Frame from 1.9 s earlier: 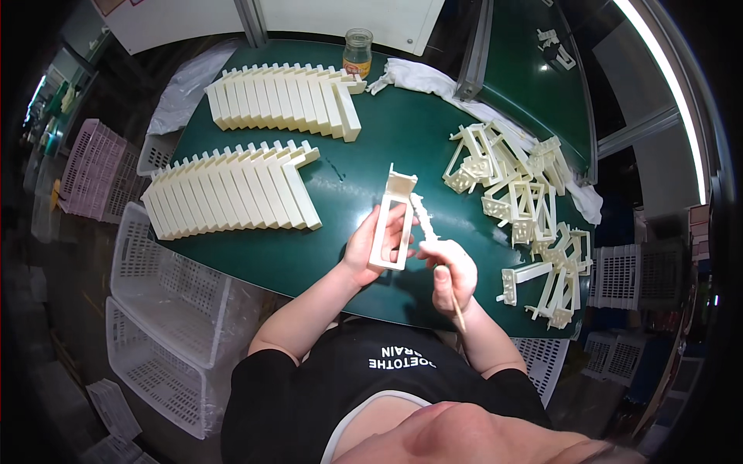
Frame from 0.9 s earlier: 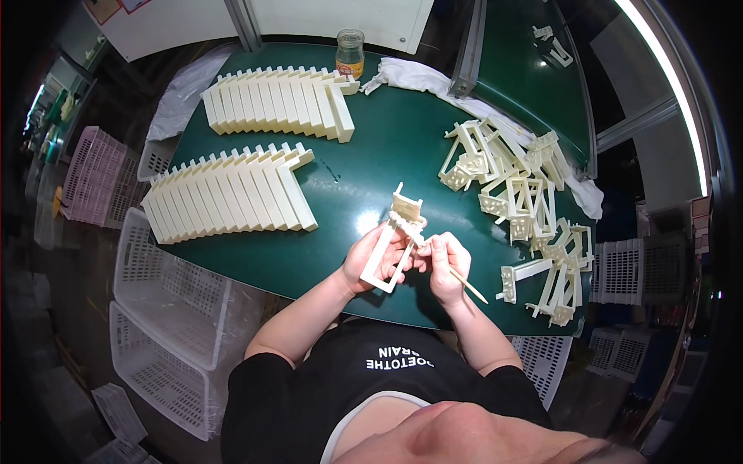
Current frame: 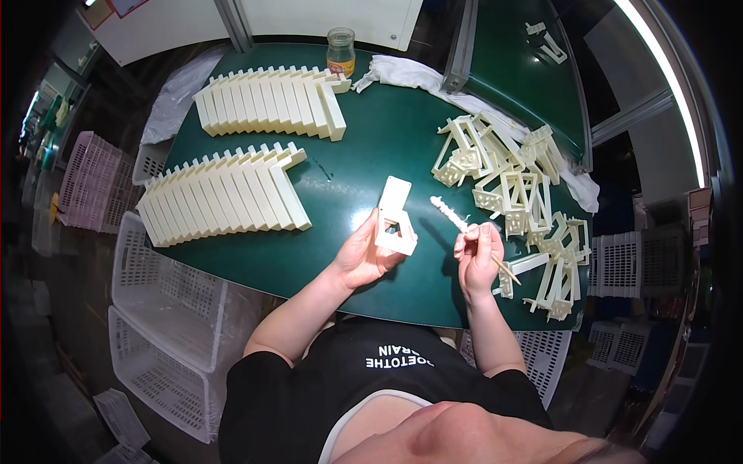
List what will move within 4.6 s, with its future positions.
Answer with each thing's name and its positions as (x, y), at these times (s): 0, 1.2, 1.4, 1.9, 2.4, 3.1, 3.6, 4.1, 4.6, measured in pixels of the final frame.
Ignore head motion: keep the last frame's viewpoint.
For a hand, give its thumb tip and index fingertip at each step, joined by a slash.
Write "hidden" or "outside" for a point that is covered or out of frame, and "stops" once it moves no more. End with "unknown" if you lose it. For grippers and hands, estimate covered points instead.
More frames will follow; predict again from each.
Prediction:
wooden stick with cloth-wrapped tip: (476, 239) (387, 133) (354, 140) (505, 95) (588, 157) (468, 251) (442, 251) (437, 268) (446, 252)
cream plastic frame bracket: (395, 220) (366, 104) (343, 108) (332, 105) stops
cream plastic frame bracket: (542, 148) (542, 148) (542, 148) (542, 148) (563, 154) (393, 242) (387, 240) (389, 249) (389, 249)
left hand: (372, 209)/(406, 215) (208, 99)/(192, 97) (200, 112)/(196, 106) (222, 114)/(228, 93) (397, 264)/(419, 249) (383, 212)/(419, 219) (385, 216)/(422, 223) stops
right hand: (488, 226)/(472, 239) (368, 129)/(378, 120) (335, 139)/(343, 130) (481, 110)/(484, 106) (566, 172)/(571, 167) (474, 248)/(461, 235) (428, 234)/(429, 244) (419, 247)/(421, 262) (445, 235)/(436, 247)

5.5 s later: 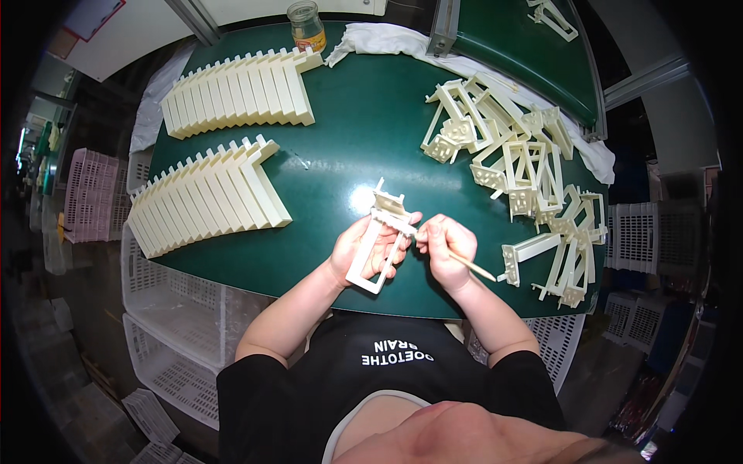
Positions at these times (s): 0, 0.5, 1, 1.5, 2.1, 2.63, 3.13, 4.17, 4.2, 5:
wooden stick with cloth-wrapped tip: (434, 245) (438, 250) (424, 281) (420, 287) (441, 268) (437, 278) (423, 294) (505, 237) (514, 236) (446, 265)
left hand: (374, 214)/(416, 217) (375, 215)/(418, 221) (374, 209)/(417, 212) (370, 205)/(412, 206) (357, 209)/(393, 194) (352, 212)/(384, 192) (347, 209)/(384, 192) (347, 210)/(385, 189) (346, 210)/(383, 189) (342, 206)/(382, 188)
right hand: (429, 224)/(424, 239) (431, 235)/(427, 249) (419, 260)/(414, 277) (405, 266)/(409, 278) (427, 246)/(426, 268) (417, 256)/(415, 277) (403, 277)/(415, 288) (519, 247)/(499, 235) (504, 252)/(491, 237) (476, 286)/(442, 270)

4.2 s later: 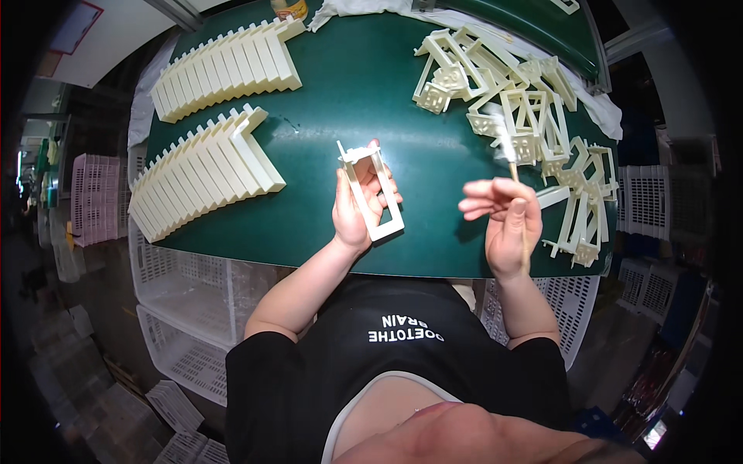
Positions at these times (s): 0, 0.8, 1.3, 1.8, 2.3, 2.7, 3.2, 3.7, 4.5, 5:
wooden stick with cloth-wrapped tip: (514, 180) (442, 214) (429, 231) (425, 230) (437, 214) (444, 216) (486, 210) (433, 204) (331, 179) (571, 7)
cream plastic frame bracket: (371, 193) (364, 189) (374, 193) (364, 187) (388, 194) (404, 198) (411, 191) (359, 181) (275, 149) (268, 148)
left hand: (336, 168)/(374, 144) (332, 164)/(372, 143) (344, 164)/(384, 150) (340, 162)/(380, 147) (355, 170)/(384, 156) (404, 189)/(394, 162) (400, 203)/(389, 163) (363, 176)/(347, 153) (408, 232)/(415, 207) (395, 214)/(404, 205)
right hand: (504, 198)/(490, 182) (475, 234)/(440, 222) (393, 212)/(403, 236) (391, 213)/(395, 234) (406, 194)/(415, 205) (431, 216)/(426, 216) (482, 196)/(470, 202) (404, 217)/(401, 193) (313, 187)/(303, 154) (553, 7)/outside

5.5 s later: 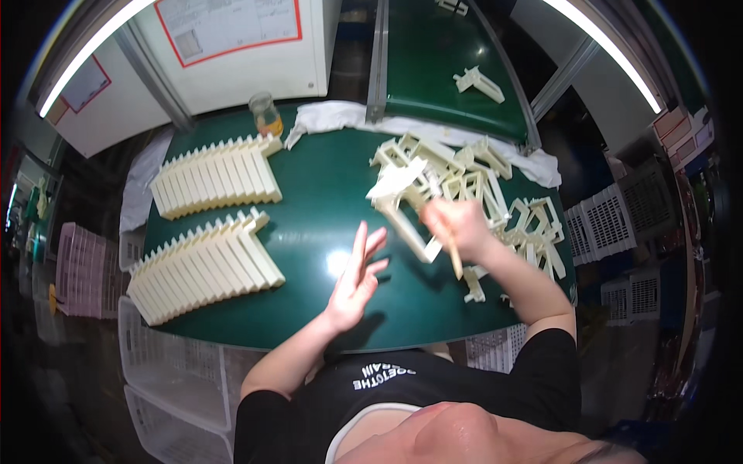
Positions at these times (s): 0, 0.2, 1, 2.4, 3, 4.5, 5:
wooden stick with cloth-wrapped tip: (445, 223) (414, 281) (402, 298) (404, 270) (408, 281) (404, 318) (413, 326)
cream plastic frame bracket: (405, 209) (369, 268) (352, 270) (359, 284) (362, 289) (360, 277) (351, 270)
left hand: (374, 276)/(367, 231) (346, 252)/(376, 237) (336, 250)/(370, 242) (352, 264)/(385, 271) (353, 265)/(389, 264) (363, 278)/(345, 245) (355, 271)/(334, 241)
right hand: (428, 212)/(433, 215) (398, 275)/(397, 270) (378, 287)/(383, 297) (389, 255)/(386, 273) (402, 265)/(394, 282) (387, 292)/(389, 301) (393, 317)/(403, 319)

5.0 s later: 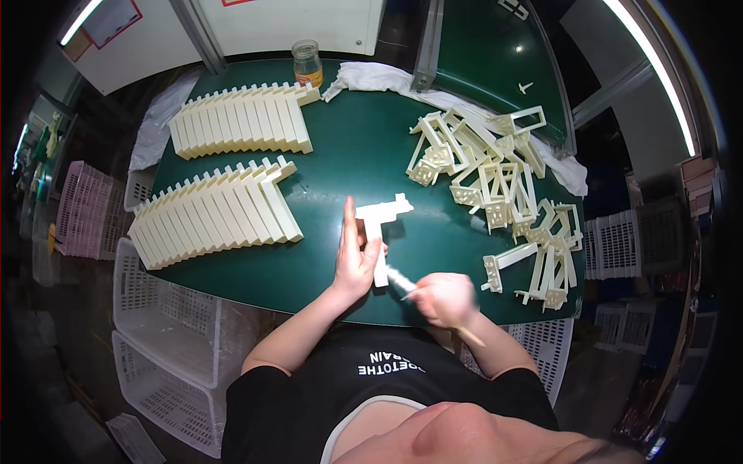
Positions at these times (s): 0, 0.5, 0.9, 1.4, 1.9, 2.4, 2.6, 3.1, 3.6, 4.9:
wooden stick with cloth-wrapped tip: (433, 306) (458, 260) (453, 288) (451, 290) (427, 298) (565, 114) (551, 98) (540, 119) (529, 178) (456, 274)
cream plastic frame bracket: (378, 237) (400, 273) (385, 254) (372, 258) (341, 230) (146, 137) (172, 140) (174, 134) stops
cream plastic frame bracket: (519, 121) (519, 121) (519, 121) (519, 121) (519, 121) (519, 121) (515, 118) (516, 124) (486, 177) (387, 249)
left hand: (380, 239)/(361, 204) (399, 282)/(397, 248) (389, 272)/(390, 254) (386, 270)/(390, 274) (356, 244)/(334, 229) (143, 121)/(143, 131) (166, 138)/(167, 146) (236, 149)/(247, 126) (421, 251)/(431, 221) (367, 228)/(402, 231)
right hand: (415, 293)/(424, 297) (449, 247)/(450, 247) (447, 269)/(445, 273) (446, 275)/(442, 280) (420, 270)/(420, 285) (549, 108)/(549, 100) (532, 98)/(541, 84) (537, 133)/(536, 126) (507, 194)/(510, 174) (459, 259)/(448, 267)

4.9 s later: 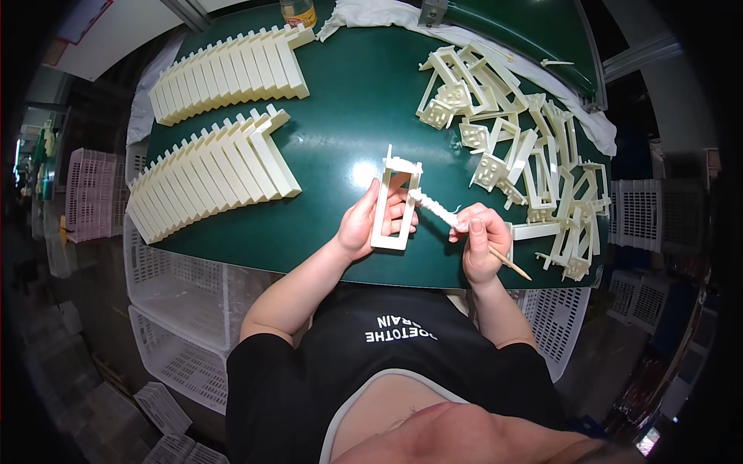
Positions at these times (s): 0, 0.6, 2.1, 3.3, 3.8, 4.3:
wooden stick with cloth-wrapped tip: (471, 235) (436, 242) (437, 241) (443, 237) (427, 252) (425, 251)
cream plastic frame bracket: (396, 202) (393, 199) (375, 193) (382, 195) stops
left hand: (372, 180)/(412, 182) (372, 177)/(409, 175) (349, 177)/(383, 160) (351, 181)/(389, 170) (347, 179)/(381, 162) (351, 178)/(388, 166)
right hand: (476, 219)/(463, 227) (398, 230)/(407, 237) (409, 217)/(418, 236) (409, 218)/(418, 233) (399, 226)/(411, 239) (395, 230)/(401, 236)

